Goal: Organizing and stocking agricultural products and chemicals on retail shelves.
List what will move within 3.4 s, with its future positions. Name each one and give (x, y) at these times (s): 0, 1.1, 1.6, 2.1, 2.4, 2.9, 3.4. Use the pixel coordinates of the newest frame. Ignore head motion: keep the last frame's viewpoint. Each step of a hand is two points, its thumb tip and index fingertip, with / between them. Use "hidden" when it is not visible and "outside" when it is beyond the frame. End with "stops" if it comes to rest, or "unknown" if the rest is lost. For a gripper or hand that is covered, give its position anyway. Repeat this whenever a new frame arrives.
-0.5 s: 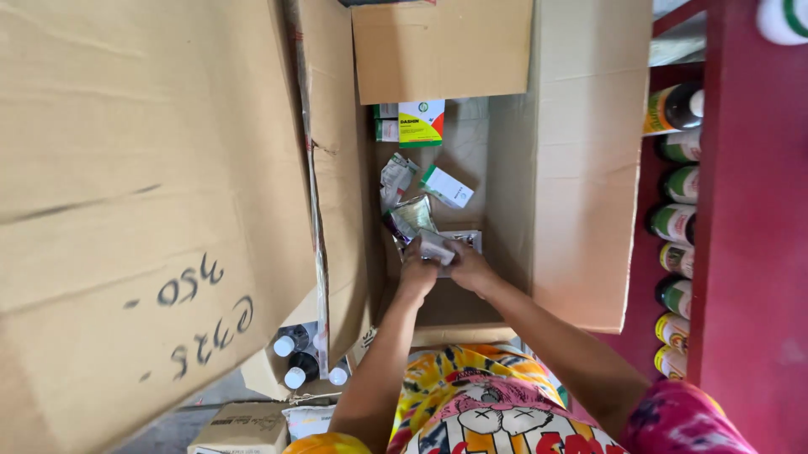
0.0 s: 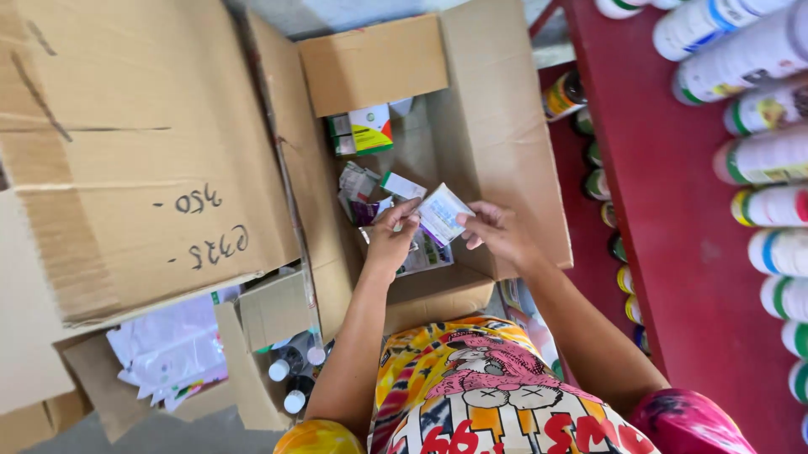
small white box with purple stripe: (443, 213) outside outside outside outside outside outside
left hand: (417, 219)/(416, 202) outside outside outside outside outside outside
right hand: (459, 219)/(456, 214) outside/(761, 438) outside outside outside outside outside

